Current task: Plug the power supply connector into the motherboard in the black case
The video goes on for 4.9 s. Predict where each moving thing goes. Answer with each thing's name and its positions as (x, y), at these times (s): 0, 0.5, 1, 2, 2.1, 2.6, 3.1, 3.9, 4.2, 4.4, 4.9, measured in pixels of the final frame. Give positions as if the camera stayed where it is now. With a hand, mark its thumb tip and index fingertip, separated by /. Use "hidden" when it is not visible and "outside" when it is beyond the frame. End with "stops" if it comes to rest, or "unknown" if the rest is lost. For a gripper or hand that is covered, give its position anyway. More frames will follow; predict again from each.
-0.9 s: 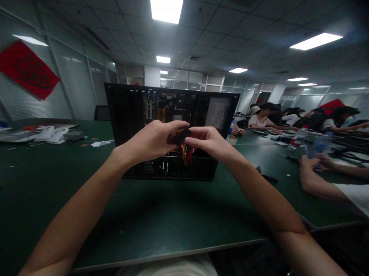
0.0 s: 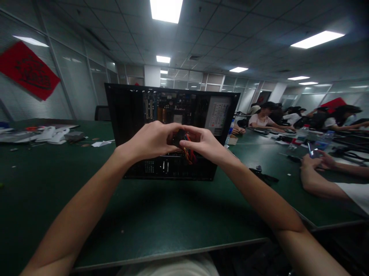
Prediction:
left hand: (178, 148)/(184, 131) (179, 149)/(183, 133) (178, 150)/(179, 135) (176, 147)/(176, 134) (177, 148)/(176, 134) (176, 149)/(178, 135) (176, 148)/(178, 135) (178, 154)/(190, 137) (180, 155)/(190, 137) (180, 151)/(185, 136) (177, 147)/(179, 132)
right hand: (178, 145)/(173, 128) (177, 146)/(171, 130) (177, 146)/(168, 130) (174, 147)/(169, 131) (174, 148)/(170, 131) (174, 149)/(171, 135) (171, 148)/(170, 134) (171, 149)/(170, 132) (173, 149)/(170, 130) stops

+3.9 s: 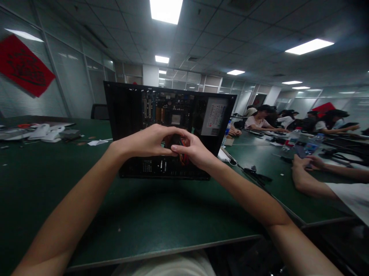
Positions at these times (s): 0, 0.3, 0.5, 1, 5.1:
black power connector with multicolored wires: (174, 142) (175, 139) (175, 137) (174, 136) (168, 135)
left hand: (176, 154)/(189, 138) (179, 155)/(189, 137) (178, 151)/(183, 136) (176, 147)/(177, 132) (169, 148)/(174, 132)

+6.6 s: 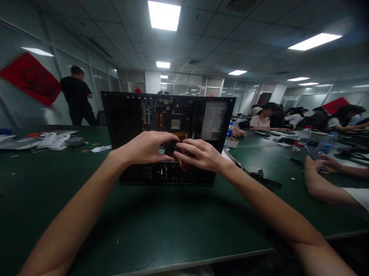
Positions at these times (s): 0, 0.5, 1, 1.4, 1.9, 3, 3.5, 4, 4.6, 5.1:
black power connector with multicolored wires: (171, 147) (169, 141) (171, 136) (174, 141) (173, 143) (173, 142) stops
left hand: (171, 160)/(178, 142) (171, 144)/(173, 137) (167, 140)/(170, 139) (169, 146)/(170, 148) stops
right hand: (185, 156)/(174, 154) (184, 146)/(175, 142) (180, 138)/(177, 138) (183, 144)/(180, 144) (180, 147)/(178, 146) (178, 145)/(176, 145) (174, 145)/(172, 143) stops

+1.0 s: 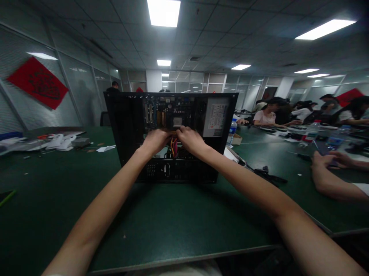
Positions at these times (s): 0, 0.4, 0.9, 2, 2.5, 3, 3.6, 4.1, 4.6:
left hand: (170, 138)/(173, 137) (172, 144)/(174, 146) stops
right hand: (183, 136)/(180, 136) (186, 142)/(183, 142) (183, 144)/(181, 144) (181, 143)/(179, 143) (177, 143)/(175, 141) stops

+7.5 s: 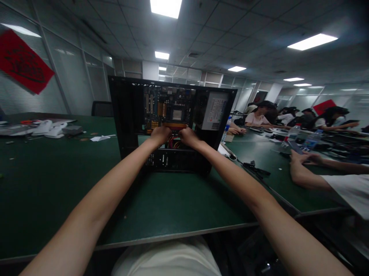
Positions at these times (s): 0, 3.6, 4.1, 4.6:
open black computer case: (171, 126) (165, 129) (158, 128) (152, 127)
left hand: (170, 135)/(170, 136) (160, 157)/(163, 149) (157, 157)/(158, 148) (156, 157)/(154, 149)
right hand: (182, 137)/(179, 138) (212, 124)/(209, 133) unknown

